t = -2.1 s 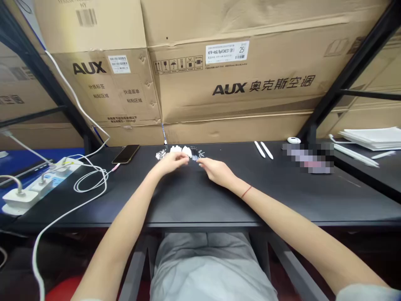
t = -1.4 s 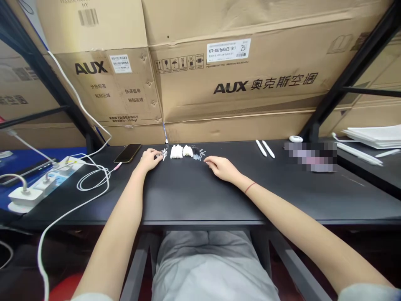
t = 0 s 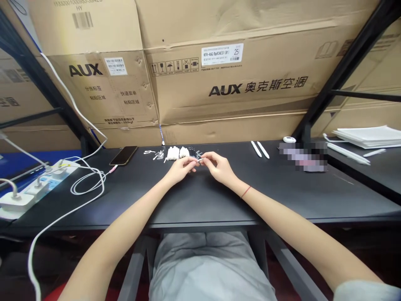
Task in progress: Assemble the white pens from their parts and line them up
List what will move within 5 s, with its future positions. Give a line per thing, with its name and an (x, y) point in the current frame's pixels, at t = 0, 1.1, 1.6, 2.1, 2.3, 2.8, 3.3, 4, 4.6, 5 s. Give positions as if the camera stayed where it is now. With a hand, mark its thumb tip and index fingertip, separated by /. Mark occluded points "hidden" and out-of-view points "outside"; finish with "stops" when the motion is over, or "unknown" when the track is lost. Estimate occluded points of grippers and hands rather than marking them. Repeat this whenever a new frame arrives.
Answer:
left hand: (198, 163)/(198, 164) (201, 165)/(200, 161) (200, 161)/(199, 162) (201, 163)/(200, 162) (202, 164)/(200, 163) (167, 159)/(169, 143) (170, 160)/(172, 144) (169, 154)/(172, 142) (165, 159)/(168, 146) (164, 160)/(168, 147)
right hand: (203, 159)/(201, 160) (203, 164)/(200, 163) (201, 168)/(197, 163) (202, 165)/(197, 164) (202, 165)/(196, 164) (204, 164)/(204, 164) (202, 168)/(203, 168) stops

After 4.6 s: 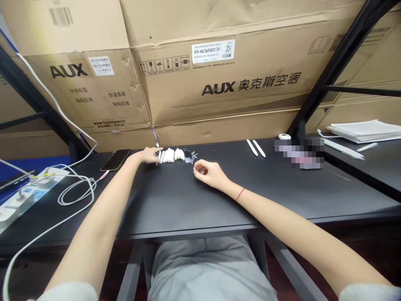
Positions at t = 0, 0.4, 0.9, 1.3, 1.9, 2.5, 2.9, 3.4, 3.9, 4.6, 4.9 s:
white pen upper barrel: (162, 156) (162, 156) (162, 153) (201, 165) (196, 160) (195, 162) (195, 160) (200, 165) (199, 169) (175, 154) (175, 154)
small white pen clicker: (194, 169) (194, 169) (194, 168) hidden hidden (200, 160) (200, 161) hidden hidden hidden hidden
left hand: (159, 163)/(162, 148) (159, 163)/(163, 149) (162, 158)/(164, 147) (200, 176)/(204, 162) (195, 167)/(199, 162) (201, 171)/(196, 165) (199, 168)/(200, 169) (201, 170)/(202, 167) (202, 167)/(202, 165) (176, 152)/(176, 153) (176, 153)/(176, 154)
right hand: (196, 173)/(197, 173) (196, 174)/(197, 173) (195, 171)/(196, 171) (200, 158)/(204, 156) (198, 161)/(203, 157) (200, 160)/(204, 157) (201, 158)/(205, 158) (202, 160)/(202, 160) (199, 162)/(196, 160) (192, 172)/(186, 167) (193, 184)/(190, 176)

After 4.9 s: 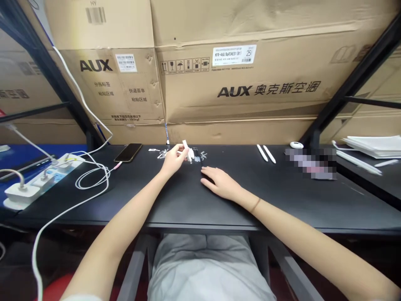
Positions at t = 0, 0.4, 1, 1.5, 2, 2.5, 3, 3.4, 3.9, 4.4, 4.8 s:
white pen upper barrel: (187, 150) (188, 152) (198, 163) (197, 165) (189, 161) (185, 161) (187, 157) (190, 158) (190, 159) hidden hidden
black pen refill: (202, 168) (204, 170) (218, 140) (202, 148) (190, 142) (186, 141) (195, 150) (198, 154) (198, 155) (188, 142) (182, 141)
left hand: (188, 149)/(188, 150) (189, 151)/(188, 152) (204, 163)/(203, 159) (203, 162)/(202, 161) (195, 155)/(191, 155) (189, 147)/(191, 149) (194, 154)/(195, 160) (196, 156)/(198, 164) (196, 156)/(197, 164) (185, 146)/(188, 153) (180, 144)/(183, 150)
right hand: (202, 181)/(199, 173) (206, 182)/(205, 181) (212, 150)/(211, 149) (200, 154)/(198, 151) (208, 162)/(202, 164) (209, 161)/(204, 164) (206, 152)/(205, 150) (208, 147)/(208, 147) (203, 151)/(203, 152) (195, 155)/(193, 145) (186, 158)/(183, 147)

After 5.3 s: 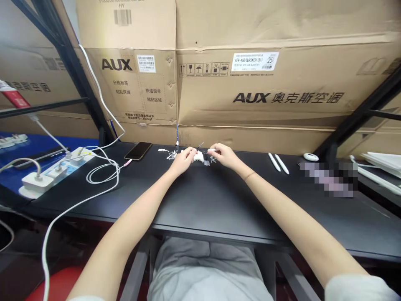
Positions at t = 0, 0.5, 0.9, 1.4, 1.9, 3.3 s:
white pen lower barrel: (212, 150) (223, 157) (222, 158) (222, 158) (222, 160) (217, 163)
black pen refill: (199, 145) (209, 159) (210, 160) (210, 160) (211, 163) hidden
left hand: (196, 151)/(197, 157) (207, 162)/(206, 167) (207, 162)/(206, 168) (207, 162)/(206, 168) (208, 166)/(209, 167) (208, 165)/(210, 164)
right hand: (208, 152)/(209, 154) (227, 157)/(224, 157) (227, 159)/(222, 159) (227, 159)/(222, 159) (224, 162)/(221, 160) (222, 165)/(223, 167)

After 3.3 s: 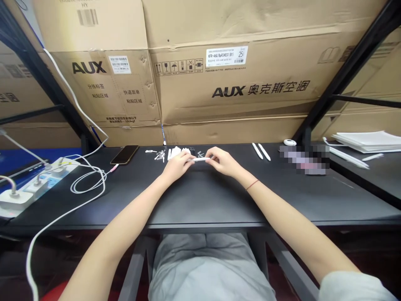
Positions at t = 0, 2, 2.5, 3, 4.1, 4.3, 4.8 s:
white pen upper barrel: (191, 161) (255, 148) (256, 149) (258, 149) stops
right hand: (206, 160)/(207, 162) (258, 155)/(262, 158) unknown

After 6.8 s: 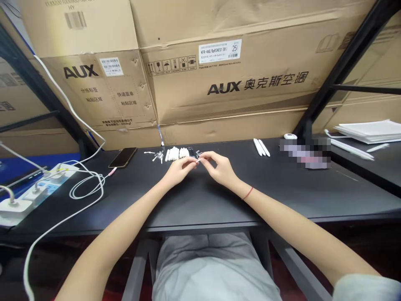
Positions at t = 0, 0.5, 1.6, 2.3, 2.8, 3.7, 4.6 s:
white pen upper barrel: hidden hidden hidden hidden (168, 154) (167, 155) (201, 157)
left hand: (197, 164)/(199, 164) (199, 165)/(199, 165) (200, 162)/(199, 162) (178, 153)/(182, 151) (165, 161)/(169, 145) (167, 161)/(169, 148) (201, 167)/(202, 160)
right hand: (202, 160)/(200, 159) (202, 163)/(195, 160) (200, 168)/(195, 162) (202, 169)/(199, 162) (201, 170)/(199, 164) (202, 172)/(199, 166) (199, 169)/(201, 164)

